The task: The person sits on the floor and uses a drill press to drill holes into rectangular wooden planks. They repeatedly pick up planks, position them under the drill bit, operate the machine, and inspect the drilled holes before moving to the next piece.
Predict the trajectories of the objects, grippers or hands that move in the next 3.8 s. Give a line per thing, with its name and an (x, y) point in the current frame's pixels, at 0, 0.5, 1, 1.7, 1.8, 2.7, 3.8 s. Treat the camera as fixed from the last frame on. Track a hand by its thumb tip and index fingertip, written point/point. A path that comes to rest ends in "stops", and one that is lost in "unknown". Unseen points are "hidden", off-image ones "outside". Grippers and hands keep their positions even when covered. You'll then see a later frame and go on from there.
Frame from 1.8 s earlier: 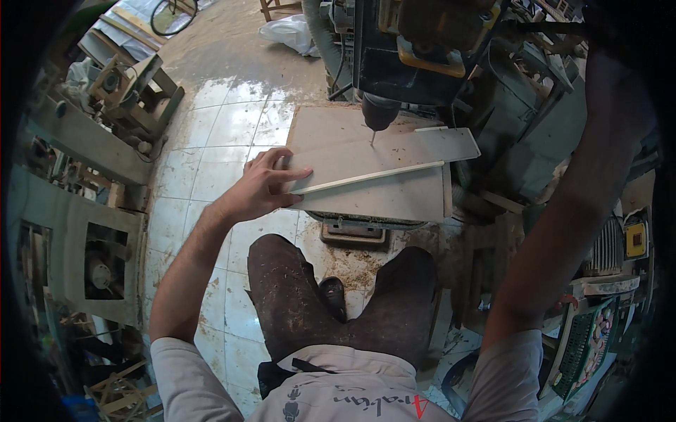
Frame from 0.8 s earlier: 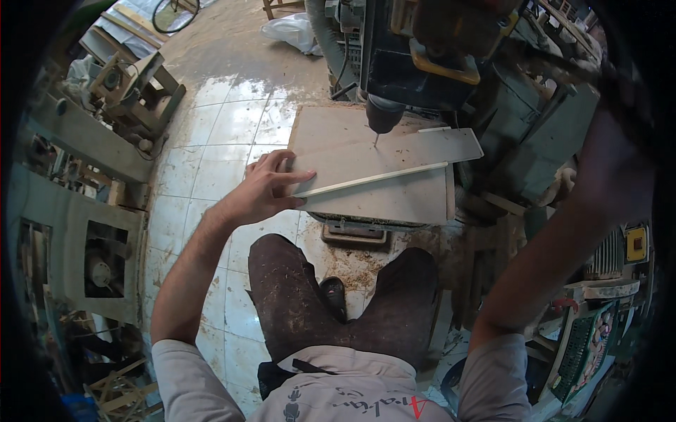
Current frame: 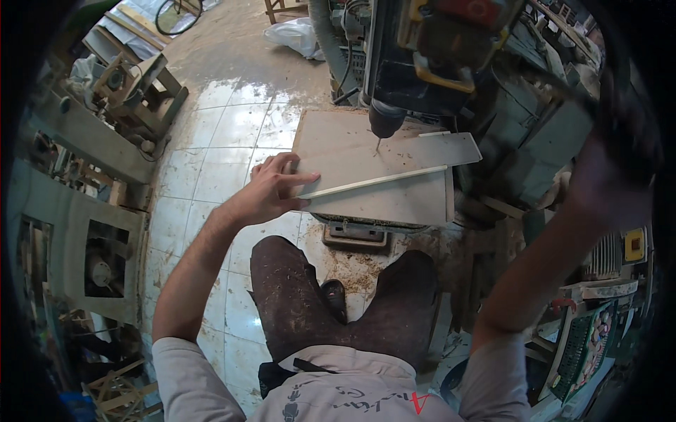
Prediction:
wooden drilling template with edge strips: (380, 165) (371, 175) (337, 225) (371, 197) (374, 178) (302, 145) (279, 168)
left hand: (300, 211)/(319, 181) (299, 241)/(313, 209) (307, 321)/(309, 293) (366, 255)/(373, 236) (348, 203)/(347, 176) (331, 173)/(332, 142) (342, 181)/(349, 157)

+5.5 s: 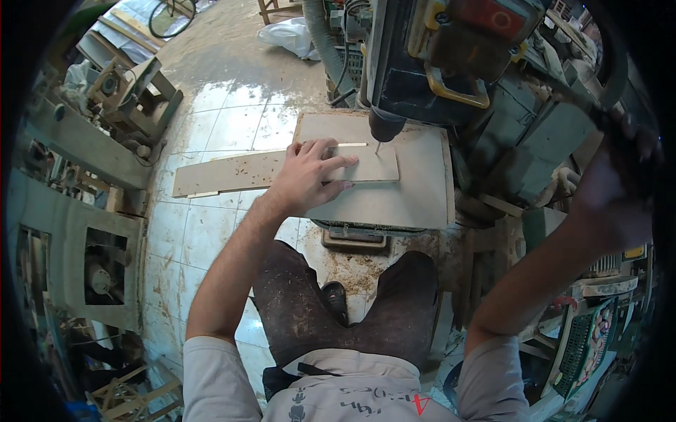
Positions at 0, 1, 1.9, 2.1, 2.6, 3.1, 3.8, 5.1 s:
wooden drilling template with edge strips: (281, 170) (285, 166) (356, 231) (358, 245) (358, 271) (274, 263) (196, 250) (217, 251)
long rectangular wooden plank: hidden hidden (381, 208) (384, 211) (399, 205) (309, 230) (512, 296) (434, 332)
left hand: (344, 186)/(353, 163) (346, 184)/(352, 160) (343, 269)/(353, 226) (342, 282)/(351, 235) (341, 302)/(345, 240) (267, 278)/(273, 212) (121, 237)/(140, 187) (146, 223)/(167, 169)

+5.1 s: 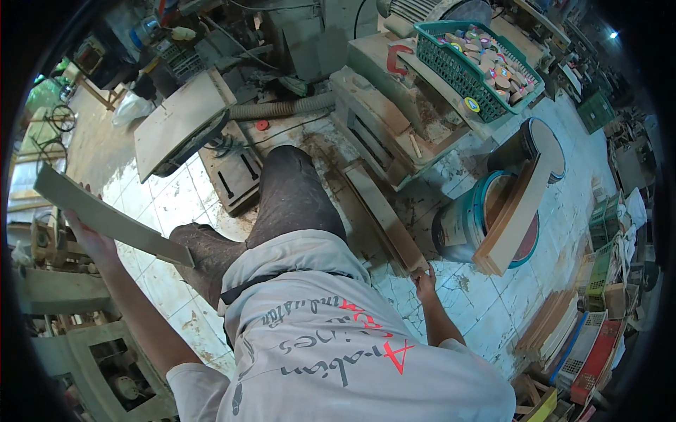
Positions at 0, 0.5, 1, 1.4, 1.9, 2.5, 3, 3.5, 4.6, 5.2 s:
wooden drilling template with edge strips: (109, 222) (110, 220) (113, 224) (114, 230) (113, 232) (107, 197) (107, 187) (103, 175) (116, 174) (102, 176)
long rectangular wooden plank: (522, 216) (522, 216) (522, 216) (526, 211) (562, 206) (388, 79) (132, 115) (75, 147) (76, 167) (70, 176)
left hand: (65, 210)/(70, 189) (67, 210)/(69, 191) (67, 213)/(71, 197) (77, 224)/(72, 205) (73, 227)/(76, 210) (71, 215)/(80, 175) (65, 201)/(79, 152) (74, 179)/(91, 138) (74, 166)/(95, 126) (73, 177)/(90, 137)
right hand: (417, 269)/(424, 261) (413, 264)/(421, 257) (434, 227)/(434, 222) (504, 210)/(527, 208) (564, 226)/(548, 199) (422, 136)/(408, 123) (229, 161)/(220, 128) (151, 179)/(142, 127) (145, 187)/(130, 144) (161, 199)/(146, 157)

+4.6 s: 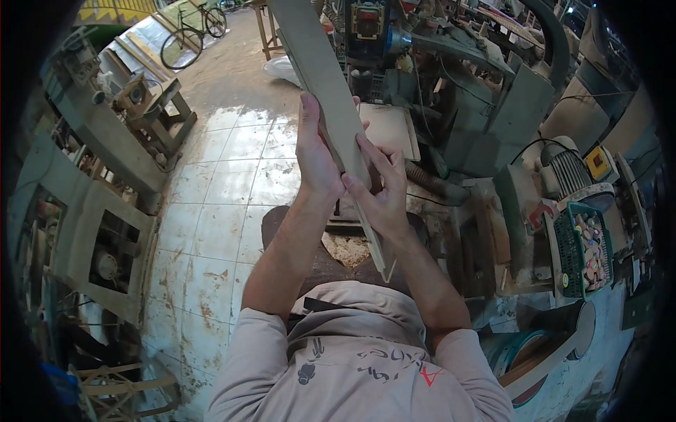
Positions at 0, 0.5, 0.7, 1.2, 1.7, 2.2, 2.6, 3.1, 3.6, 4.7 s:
wooden drilling template with edge strips: (330, 148) (312, 135) (306, 146) (308, 143) (311, 139) (313, 136) (364, 214) (403, 157) (352, 152) (343, 172)
long rectangular wooden plank: (340, 121) (326, 120) (322, 131) (322, 142) (310, 145) (312, 159) (372, 221) (423, 154) (374, 159) (364, 172)
left hand: (295, 98)/(335, 87) (280, 104)/(323, 90) (272, 103)/(313, 87) (270, 98)/(311, 87) (224, 96)/(260, 74) (259, 149)/(252, 134) (364, 242)/(359, 197) (359, 162)/(373, 141) (348, 149)/(382, 145) (361, 167)/(376, 159)
right hand: (342, 181)/(360, 137) (342, 198)/(358, 158) (340, 210)/(354, 168) (337, 213)/(349, 171) (333, 209)/(347, 154) (377, 190)/(395, 142) (386, 185)/(371, 183) (392, 203)/(430, 149) (360, 225)/(396, 176) (362, 233)/(390, 192)

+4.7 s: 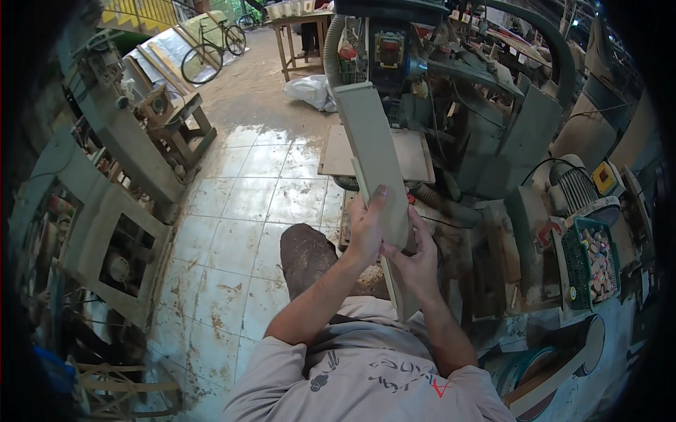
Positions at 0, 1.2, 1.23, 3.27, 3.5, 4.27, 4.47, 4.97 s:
wooden drilling template with edge strips: (364, 190) hidden hidden hidden hidden (396, 216) (390, 229) hidden
long rectangular wooden plank: (384, 190) (341, 224) (337, 223) (336, 223) (334, 220) (418, 219) (414, 223) (418, 244)
left hand: (382, 186)/(395, 179) (267, 158)/(291, 145) (265, 160)/(286, 145) unknown
right hand: (380, 248)/(407, 210) (439, 251)/(411, 263) (439, 250)/(410, 264) (443, 248)/(421, 266) (445, 248)/(425, 266) (467, 258)/(460, 278) (473, 260)/(463, 279) (484, 268)/(470, 283)

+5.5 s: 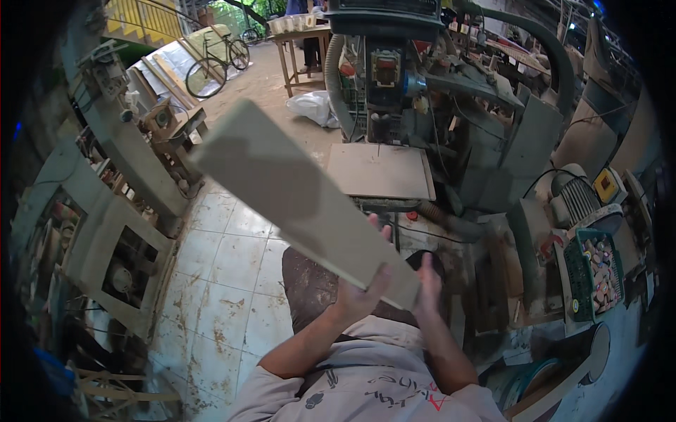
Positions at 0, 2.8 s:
left hand: (387, 268)/(364, 226) (301, 189)/(325, 179)

